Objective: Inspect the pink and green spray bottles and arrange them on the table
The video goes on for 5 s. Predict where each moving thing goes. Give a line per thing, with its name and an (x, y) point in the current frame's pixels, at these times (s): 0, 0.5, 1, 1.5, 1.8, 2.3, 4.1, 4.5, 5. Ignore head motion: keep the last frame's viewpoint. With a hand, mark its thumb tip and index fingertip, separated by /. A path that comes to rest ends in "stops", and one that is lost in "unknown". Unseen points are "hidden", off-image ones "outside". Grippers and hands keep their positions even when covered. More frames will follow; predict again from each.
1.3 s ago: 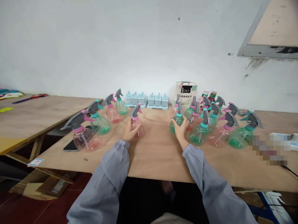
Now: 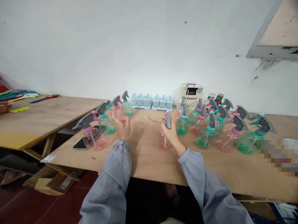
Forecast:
pink spray bottle: (165, 134) (163, 138) (165, 141) (165, 142) (164, 144) (165, 145) (186, 133) stops
green spray bottle: (106, 122) (106, 122) (109, 119) (130, 121) (135, 122) (137, 123) (138, 122) (154, 127) (158, 132)
left hand: (129, 117)/(117, 110) (117, 112)/(110, 109) (119, 119)/(116, 115) (135, 123)/(134, 117) (139, 125)/(138, 118) (141, 125)/(141, 119) (143, 126)/(142, 118) (159, 138)/(156, 129) (136, 127)/(138, 124)
right hand: (162, 124)/(163, 116) (161, 125)/(160, 121) (171, 125)/(171, 123) (172, 125)/(171, 124) (171, 121)/(169, 124) (171, 120)/(168, 126) (182, 136)/(205, 122) (148, 123)/(154, 111) (159, 117)/(158, 114)

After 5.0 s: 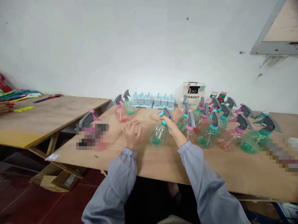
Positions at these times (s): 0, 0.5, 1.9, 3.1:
green spray bottle: (160, 131) (158, 137) (157, 140) (162, 130)
pink spray bottle: (95, 134) (98, 131) (126, 127) (126, 127)
left hand: (138, 126)/(139, 123) (104, 125)/(99, 125) (131, 125)/(127, 119) (131, 125)/(127, 120)
right hand: (160, 116)/(160, 113) (161, 121)/(157, 116) (163, 123)/(162, 121) (157, 126)/(165, 118)

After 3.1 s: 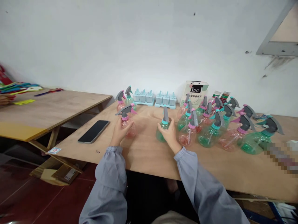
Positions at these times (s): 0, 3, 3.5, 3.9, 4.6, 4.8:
green spray bottle: (163, 128) (167, 107) stops
pink spray bottle: (128, 124) (162, 139) (160, 143) (160, 144) (161, 142) (161, 141)
green spray bottle: (129, 100) (129, 100) (132, 99) (136, 104) (147, 119) (147, 122)
left hand: (133, 122)/(129, 117) (138, 103)/(136, 99) (136, 97)/(135, 95) unknown
right hand: (159, 124)/(167, 116) (165, 124)/(162, 118) (166, 128)/(162, 124) (166, 127)/(162, 124) (169, 126)/(167, 122) (169, 126)/(167, 123)

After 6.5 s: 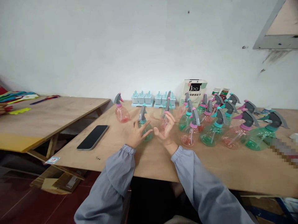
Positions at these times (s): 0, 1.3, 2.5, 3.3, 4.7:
green spray bottle: (145, 127) (165, 137) (164, 146) (162, 149) (167, 133)
pink spray bottle: (122, 111) hidden (134, 130) (134, 130) (132, 131)
right hand: (152, 127)/(164, 113) (163, 124)/(159, 119) (178, 114)/(171, 122) (174, 116)/(168, 124) (162, 135)/(169, 126)

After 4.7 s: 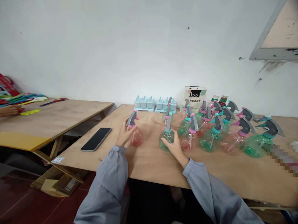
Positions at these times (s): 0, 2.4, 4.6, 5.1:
green spray bottle: (167, 136) (167, 136) (162, 140) (155, 141)
pink spray bottle: (134, 133) (142, 139) (135, 109) (135, 109)
left hand: (137, 124)/(134, 117) (140, 128)/(141, 126) unknown
right hand: (163, 137)/(169, 129) (162, 137)/(168, 130) (157, 144)/(164, 133) (163, 132)/(168, 123)

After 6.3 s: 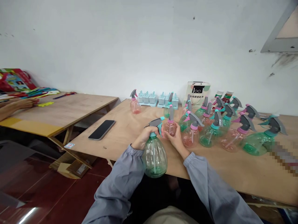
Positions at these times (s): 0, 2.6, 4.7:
green spray bottle: (168, 109) (168, 109) (168, 121)
pink spray bottle: (170, 125) (169, 127) (156, 137)
green spray bottle: (155, 152) (128, 110) (126, 110)
left hand: (159, 132)/(164, 131) (129, 110)/(121, 107) (154, 123)/(156, 122)

